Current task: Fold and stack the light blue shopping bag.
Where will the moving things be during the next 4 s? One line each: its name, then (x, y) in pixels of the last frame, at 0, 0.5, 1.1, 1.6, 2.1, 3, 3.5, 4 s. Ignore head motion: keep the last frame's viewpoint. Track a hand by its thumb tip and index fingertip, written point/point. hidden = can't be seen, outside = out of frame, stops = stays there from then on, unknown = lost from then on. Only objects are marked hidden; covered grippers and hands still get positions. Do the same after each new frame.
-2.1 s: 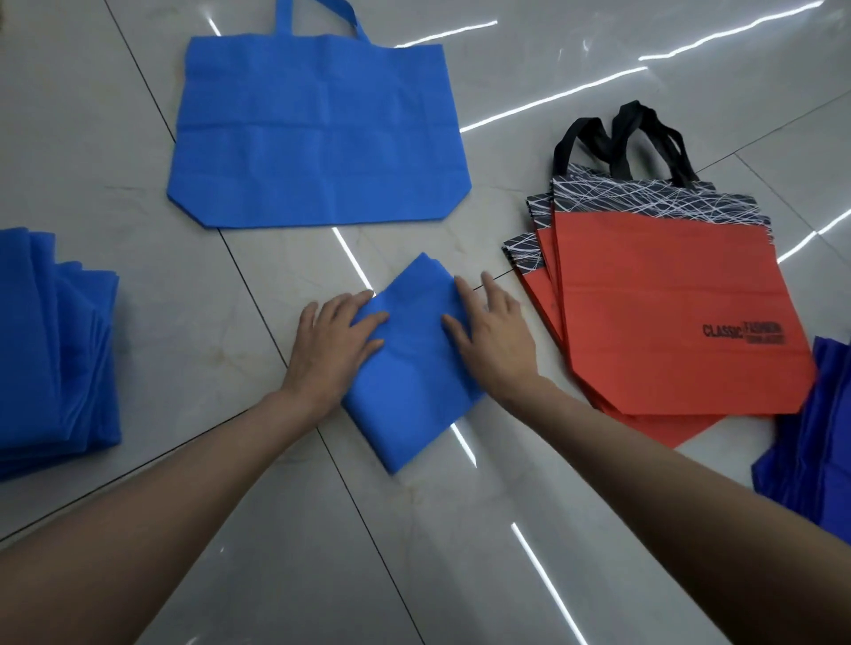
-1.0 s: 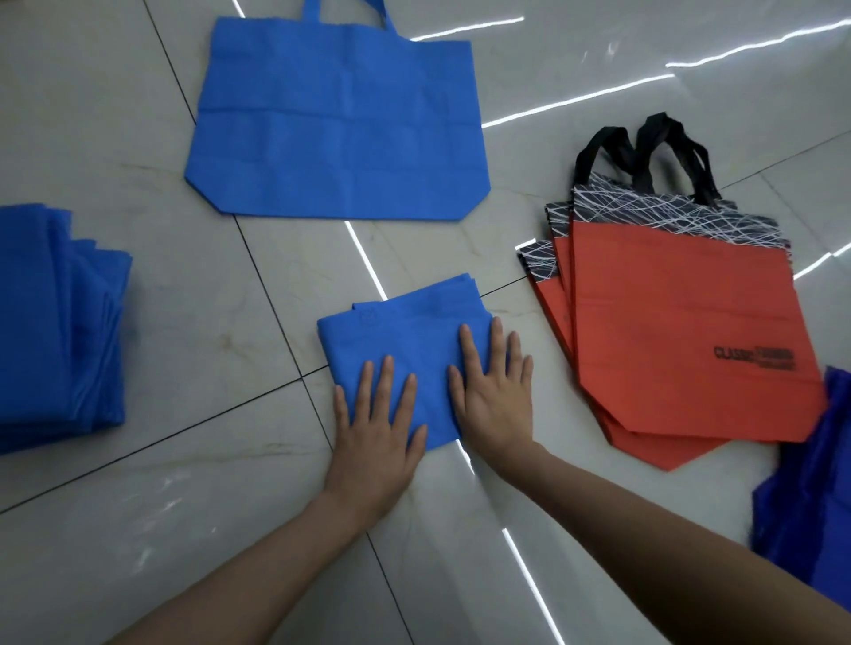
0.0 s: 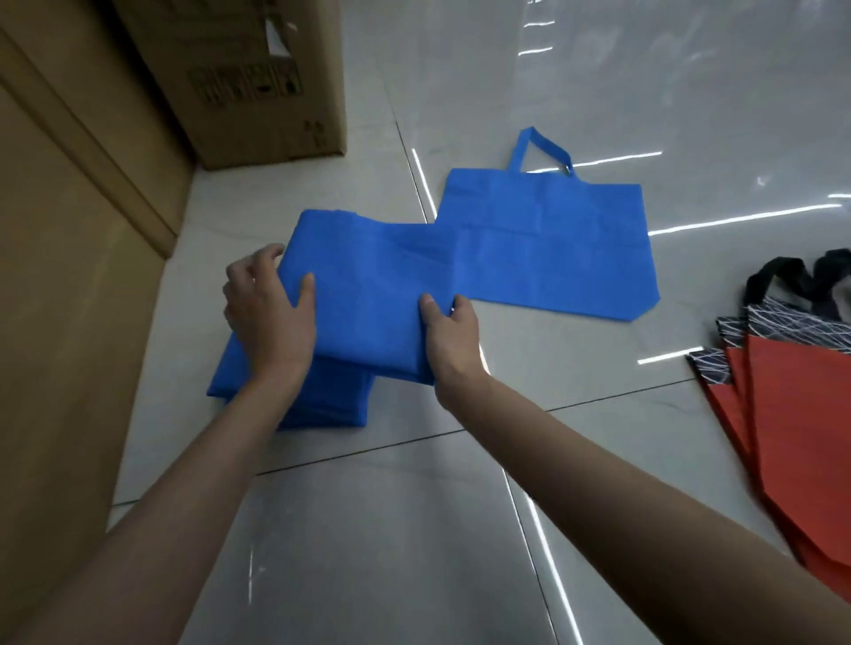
light blue shopping bag: (368, 293) (319, 338) (329, 324) stops
light blue shopping bag: (548, 242) (548, 242) (549, 279) (580, 365) (580, 356) (584, 404) (573, 406) (567, 405)
left hand: (303, 271)/(274, 246) (376, 360)/(343, 332) (376, 365)/(342, 334) (492, 429)/(476, 377) (444, 396)/(463, 391) (460, 390)/(453, 391) (502, 425)/(484, 384) (562, 449)/(544, 397)
right hand: (427, 295)/(428, 296) (487, 323)/(491, 296) (507, 356)/(512, 350) (571, 459)/(565, 467) (641, 448)/(639, 452) (749, 487)/(741, 461) (733, 483)/(733, 489) (750, 476)/(742, 434)

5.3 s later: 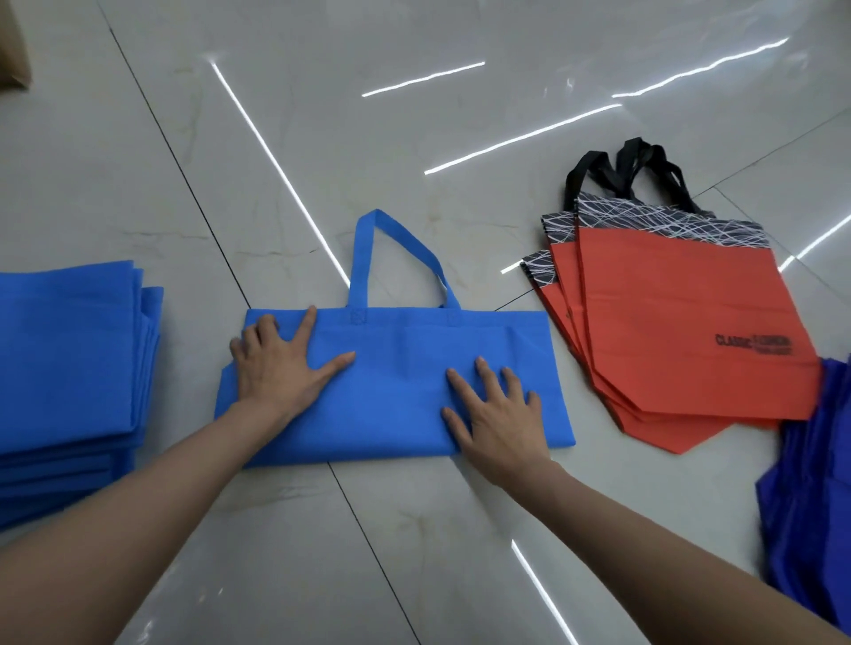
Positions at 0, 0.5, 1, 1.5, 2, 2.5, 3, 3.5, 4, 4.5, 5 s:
light blue shopping bag: (396, 383) (409, 467) (402, 477) (396, 469) (414, 489) (409, 484) (410, 511) (416, 493) (418, 494) (414, 495) (413, 486)
left hand: (355, 349)/(307, 307) (367, 411)/(346, 373) (363, 409)/(330, 390) (357, 405)/(330, 388) (388, 388)/(381, 383) (389, 397)/(363, 365) (361, 411)/(348, 407) (338, 395)/(340, 401) (391, 465)/(377, 427) (381, 496)/(368, 449) (342, 443)/(304, 417)
right hand: (449, 410)/(450, 366) (474, 397)/(499, 351) (450, 386)/(476, 388) (474, 332)/(480, 296) (439, 350)/(447, 330) (445, 387)/(454, 354) (423, 439)/(449, 440) (441, 418)/(461, 425) (416, 471)/(429, 428) (463, 488)/(473, 440) (460, 433)/(455, 401)

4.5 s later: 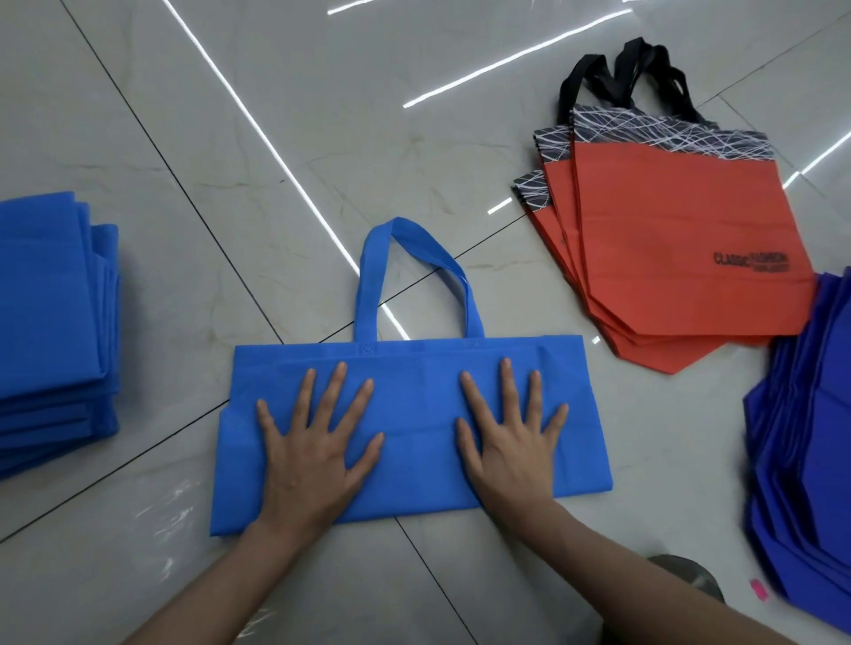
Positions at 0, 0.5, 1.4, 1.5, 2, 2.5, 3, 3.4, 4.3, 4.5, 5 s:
light blue shopping bag: (410, 428) (409, 419) (394, 388) (384, 385) (388, 358) (421, 288) (443, 260) (442, 265) (432, 274) (423, 264) (422, 277)
left hand: (377, 430)/(361, 387) (333, 381)/(291, 359) (315, 361)/(302, 358) (312, 358)/(299, 356) (306, 357)/(306, 368) (294, 335)/(312, 333) (385, 256)/(361, 257) (436, 282)/(421, 237) (443, 282)/(420, 244) (425, 297)/(395, 272) (414, 269)/(389, 238)
right hand: (459, 419)/(468, 373) (454, 366)/(448, 335) (397, 259)/(380, 237) (415, 305)/(377, 273) (451, 400)/(419, 348) (447, 345)/(442, 374) (483, 300)/(491, 313) (479, 308)/(504, 306) (461, 239)/(469, 213) (466, 254)/(485, 222) (432, 270)/(423, 239)

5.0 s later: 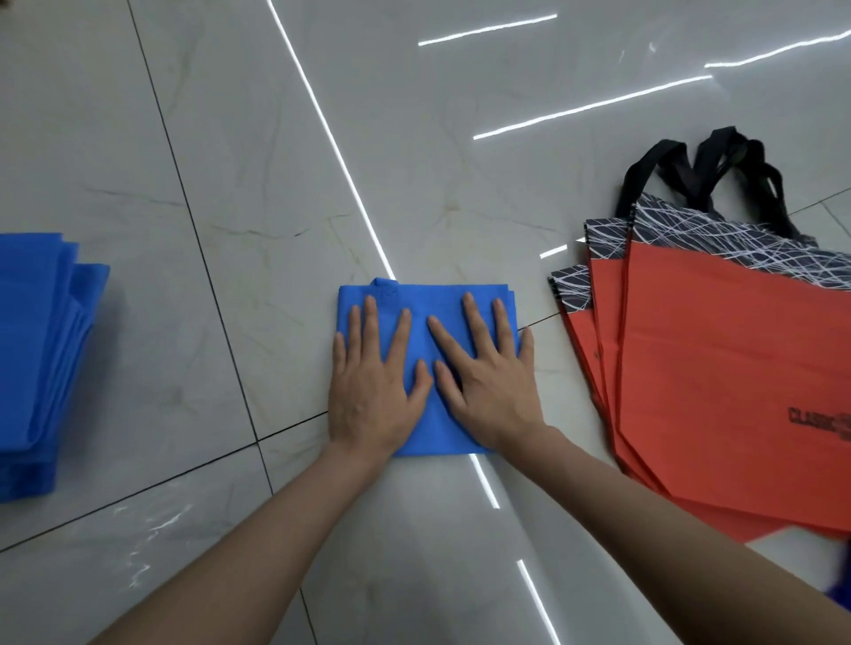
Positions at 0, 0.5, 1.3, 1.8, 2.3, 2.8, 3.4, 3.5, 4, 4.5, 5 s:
light blue shopping bag: (425, 367) (428, 370) (121, 297) outside outside outside outside outside outside outside outside
stack of folded light blue bags: (51, 392) (51, 392) (51, 392) (51, 392) outside outside (12, 363) (37, 385) outside outside outside
left hand: (417, 359)/(398, 315) (399, 394)/(383, 352) (35, 287)/(19, 245) outside outside outside outside outside outside outside outside
right hand: (438, 362)/(436, 322) (459, 393)/(469, 351) (285, 308)/(309, 293) outside/(105, 338) outside/(60, 315) outside outside outside outside outside outside

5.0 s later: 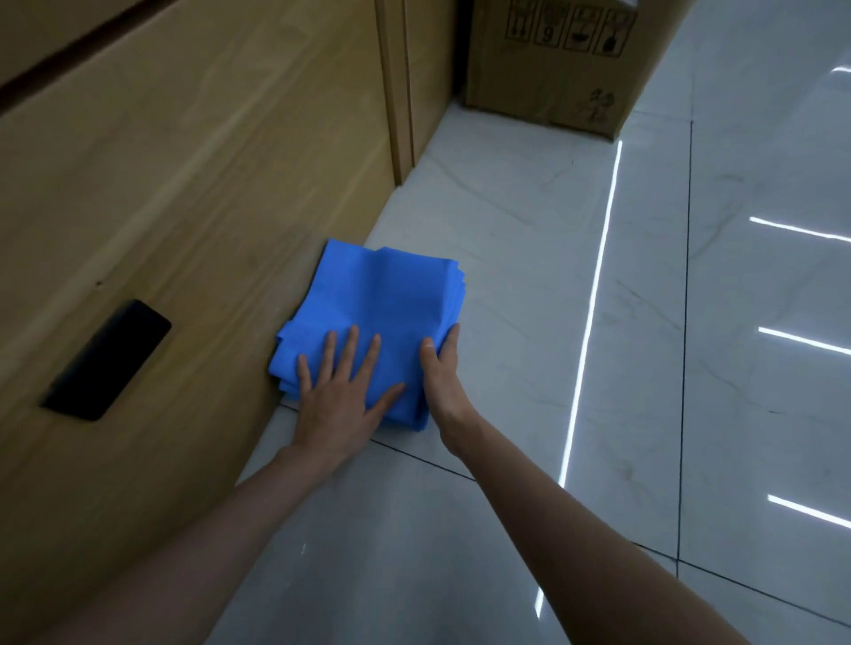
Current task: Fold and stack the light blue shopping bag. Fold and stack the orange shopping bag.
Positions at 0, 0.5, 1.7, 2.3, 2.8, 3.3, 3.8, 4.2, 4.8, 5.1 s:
light blue shopping bag: (372, 326) (371, 303) hidden hidden hidden hidden hidden hidden hidden hidden
stack of folded light blue bags: (370, 339) (366, 316) stops
orange shopping bag with black handles: hidden hidden outside outside outside outside (816, 601) (754, 584) (761, 596) (751, 591)
left hand: (402, 387)/(373, 332) (422, 344)/(389, 304) outside (749, 542)/(773, 541) (636, 503)/(648, 453) (742, 499)/(693, 464) (686, 517)/(660, 501) (758, 589)/(755, 543) (761, 575)/(726, 488) (779, 591)/(732, 491)
right hand: (427, 332)/(455, 319) (480, 341)/(500, 322) outside outside outside outside outside (771, 622)/(764, 571) outside outside

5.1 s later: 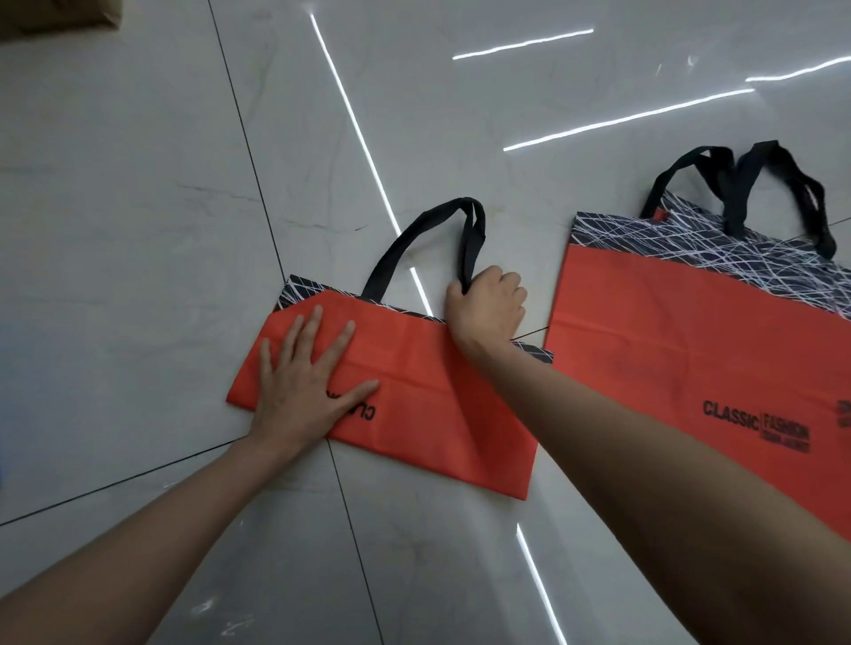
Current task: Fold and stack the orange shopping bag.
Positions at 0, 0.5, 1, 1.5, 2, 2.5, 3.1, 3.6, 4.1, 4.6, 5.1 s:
orange shopping bag with black handles: (394, 386) (393, 362) (402, 355) (394, 368) (392, 375) (369, 367) (400, 296) (382, 365) (383, 353) stops
left hand: (376, 378)/(348, 318) (341, 365)/(321, 311) (330, 367)/(310, 324) (298, 359)/(279, 364) (356, 329)/(348, 334) (317, 376)/(322, 387) (363, 307)/(341, 307) (352, 342)/(322, 308) (385, 358)/(350, 328) (380, 351)/(378, 323) (376, 370)/(357, 326)
right hand: (463, 281)/(485, 281) (450, 347)/(415, 305) (410, 429)/(429, 373) (406, 430)/(449, 378) (407, 428)/(417, 377) (421, 421)/(418, 366) (449, 334)/(449, 346) (421, 361)/(417, 326) (407, 356)/(412, 327) (406, 332)/(394, 297) (403, 331)/(393, 294)

